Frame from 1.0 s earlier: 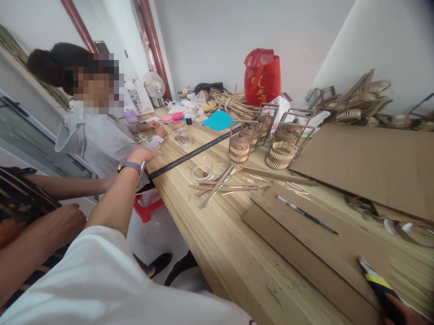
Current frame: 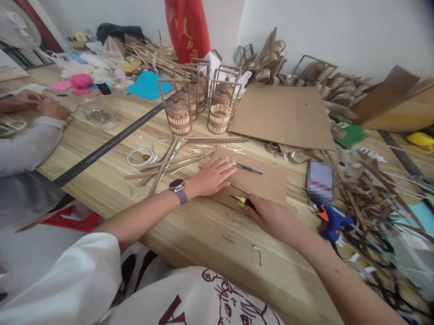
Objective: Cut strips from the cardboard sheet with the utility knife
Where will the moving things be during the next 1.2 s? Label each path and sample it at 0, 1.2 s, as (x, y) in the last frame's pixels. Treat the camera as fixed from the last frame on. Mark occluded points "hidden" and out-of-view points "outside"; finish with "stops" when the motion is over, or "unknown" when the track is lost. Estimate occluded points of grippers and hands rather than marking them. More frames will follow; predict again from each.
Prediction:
yellow and black utility knife: (248, 204) (238, 203)

